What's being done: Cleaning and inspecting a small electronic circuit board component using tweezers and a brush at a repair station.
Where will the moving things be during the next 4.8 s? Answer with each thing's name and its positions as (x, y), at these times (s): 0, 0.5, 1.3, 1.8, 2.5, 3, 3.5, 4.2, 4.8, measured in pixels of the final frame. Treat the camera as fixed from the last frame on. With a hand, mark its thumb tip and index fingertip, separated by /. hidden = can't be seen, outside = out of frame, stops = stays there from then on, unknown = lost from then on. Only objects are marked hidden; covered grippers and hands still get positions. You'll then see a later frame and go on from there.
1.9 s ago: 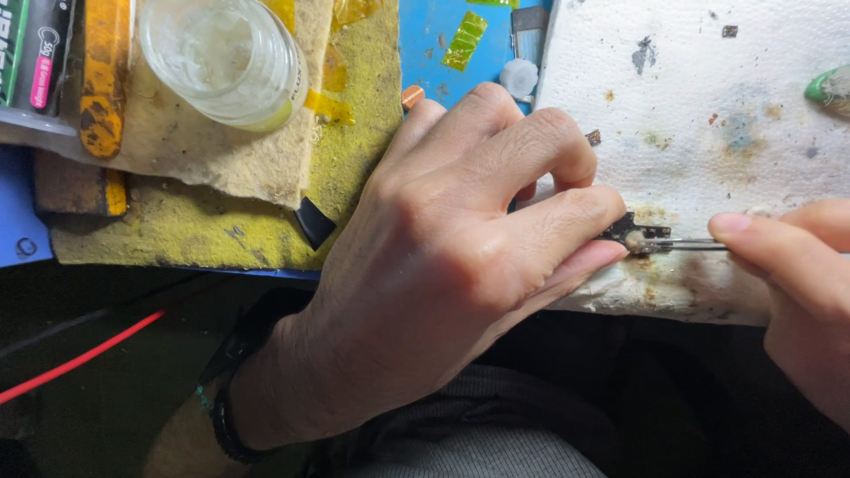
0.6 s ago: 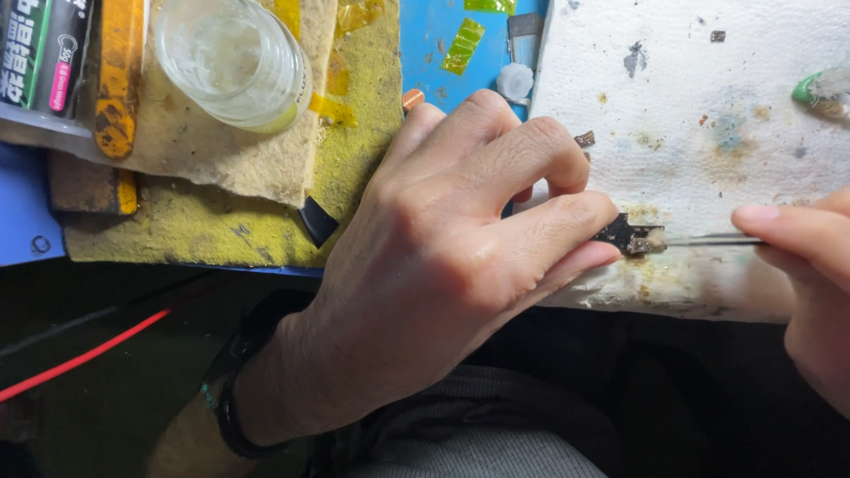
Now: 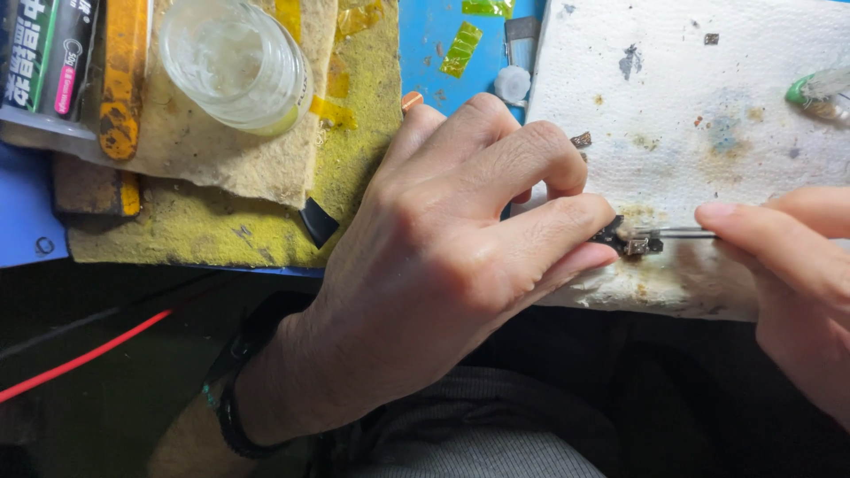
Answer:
metal tweezers: (692, 234) (689, 239) (711, 240) (697, 247) (703, 246) (731, 249) (705, 246) (713, 245) (700, 240)
small stained cotton wad: (626, 231) (623, 240) (644, 241) (630, 248) (637, 248) (665, 250) (639, 246) (646, 245) (633, 237)
right hand: (755, 234)/(720, 219) (744, 238)/(713, 224) (765, 232)/(735, 218) (748, 245)/(714, 226) (752, 243)/(721, 224) (780, 240)/(748, 228) (758, 242)/(725, 225) (767, 242)/(733, 228) (757, 240)/(731, 224)

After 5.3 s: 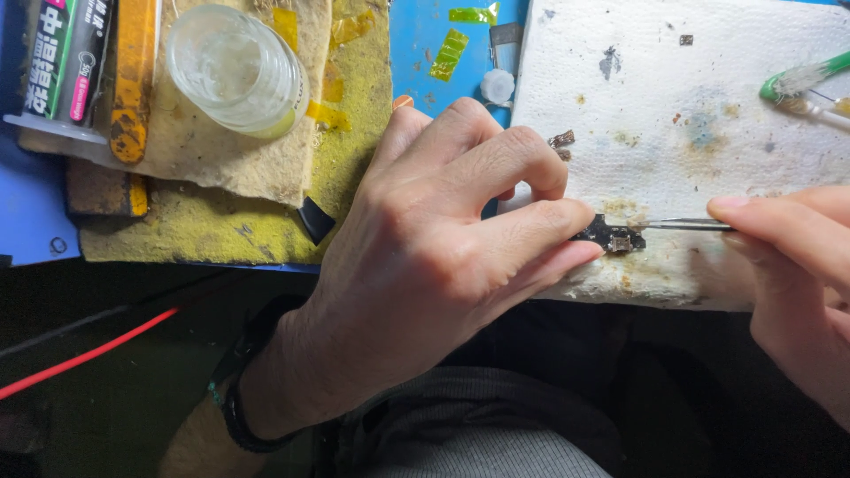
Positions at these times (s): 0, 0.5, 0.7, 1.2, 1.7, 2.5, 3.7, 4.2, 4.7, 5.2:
small black circuit board: (602, 234) (607, 233) (608, 231) (604, 229) (607, 230) (609, 220) (624, 228) (600, 224) stops
metal tweezers: (704, 224) (689, 226) (696, 234) (701, 237) (696, 236) (737, 211) (697, 226) (710, 214) (680, 221) (698, 216)
small stained cotton wad: (637, 224) (623, 225) (631, 232) (636, 235) (630, 235) (673, 208) (630, 212) (645, 208) (616, 219) (635, 215)
left hand: (607, 233)/(566, 216) (609, 234)/(580, 219) (608, 231)/(578, 217) (608, 235)/(575, 216) (609, 233)/(577, 215) (618, 270)/(587, 184) (628, 192)/(629, 211) (584, 216)/(578, 189) (589, 234)/(574, 210) (586, 232)/(577, 205)
right hand: (742, 227)/(719, 206) (737, 229)/(716, 206) (746, 236)/(725, 213) (750, 240)/(726, 217) (739, 242)/(718, 213) (796, 214)/(767, 191) (728, 228)/(711, 206) (765, 209)/(742, 193) (730, 197)/(693, 200) (742, 218)/(730, 196)

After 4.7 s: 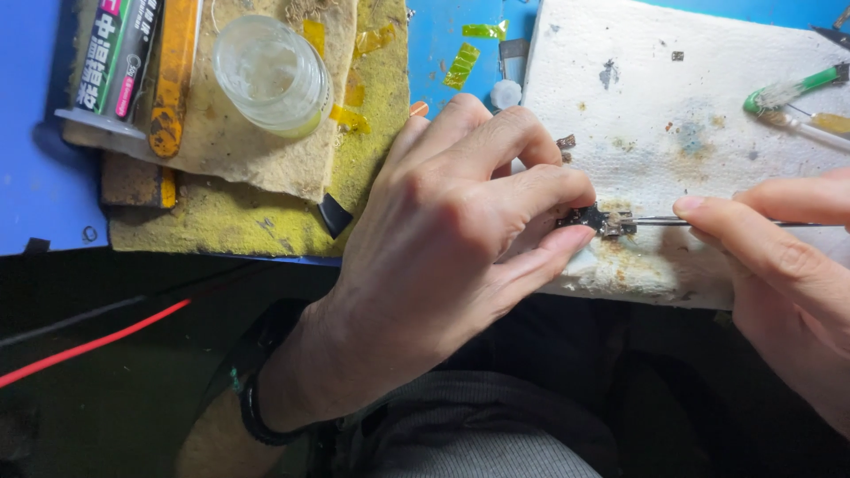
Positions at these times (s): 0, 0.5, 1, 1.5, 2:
metal tweezers: (675, 222) (691, 218) (675, 225) (719, 220) (673, 226)
small stained cotton wad: (615, 220) (632, 217) (615, 224) (662, 216) (614, 225)
right hand: (721, 201)/(686, 202) (731, 220)/(720, 199) (717, 213)/(691, 208) (759, 223)/(739, 211) (719, 220)/(701, 204)

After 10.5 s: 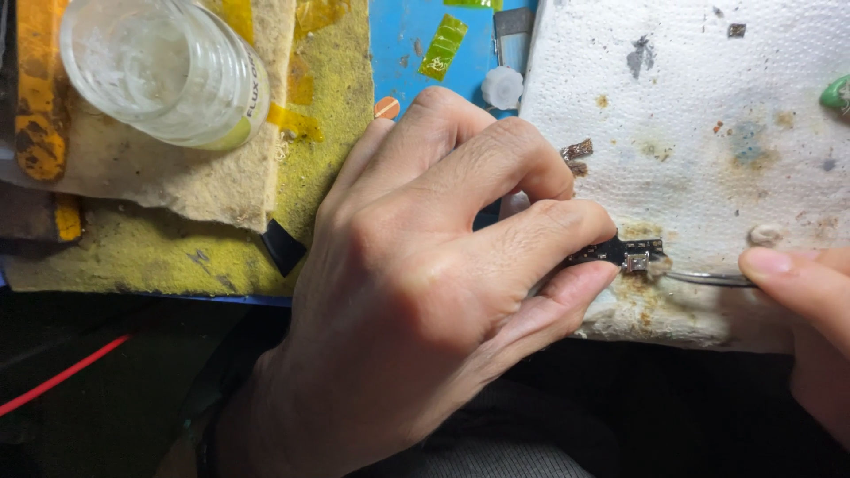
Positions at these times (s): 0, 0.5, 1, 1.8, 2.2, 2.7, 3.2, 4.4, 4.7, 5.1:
small black circuit board: hidden (625, 270) (602, 299) (592, 289) (593, 284) (589, 282) (595, 284) stops
metal tweezers: (725, 280) (741, 281) (774, 237) (693, 263) (694, 264) (689, 264) (713, 263) (682, 271) (696, 268) (687, 277)
small stained cotton wad: (657, 268) (671, 276) (701, 230) (623, 251) (628, 252) (621, 251) (644, 253) (615, 258) (629, 256) (620, 265)
right hand: (778, 265)/(812, 328) (809, 281)/(791, 259) (828, 247)/(800, 222) (763, 258)/(734, 241) (770, 279)/(748, 235) (778, 267)/(735, 246) (776, 291)/(763, 241) (769, 271)/(722, 258) (765, 273)/(718, 268) (760, 295)/(741, 257)

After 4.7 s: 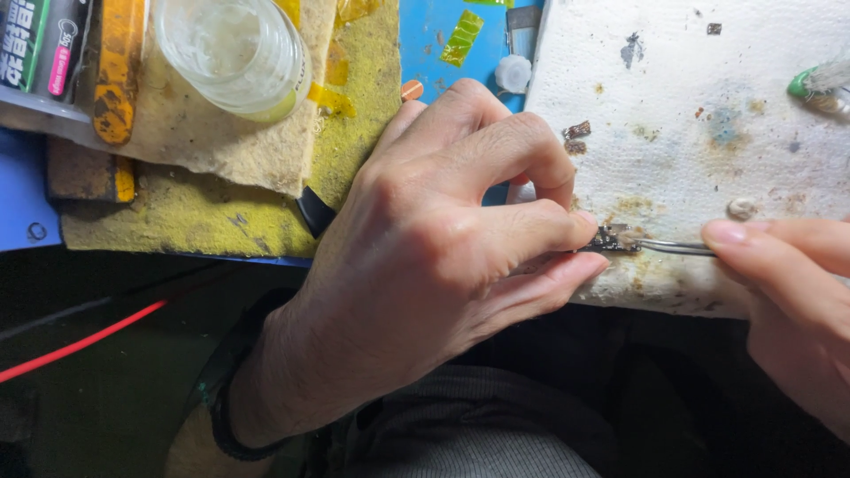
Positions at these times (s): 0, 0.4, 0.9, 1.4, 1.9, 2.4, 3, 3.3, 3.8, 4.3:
metal tweezers: (692, 248) (683, 255) (694, 254) (683, 259) (681, 257) (734, 236) (711, 235) (696, 238) (725, 231) (716, 240)
small stained cotton wad: (630, 239) (622, 245) (632, 244) (620, 247) (618, 247) (674, 226) (649, 227) (634, 229) (662, 222) (653, 232)
right hand: (755, 252)/(712, 247) (750, 272)/(732, 232) (760, 249)/(729, 236) (756, 277)/(712, 252) (757, 271)/(707, 251) (793, 242)/(763, 225) (770, 237)/(730, 221) (755, 224)/(723, 220) (765, 238)/(742, 220) (770, 241)/(739, 225)

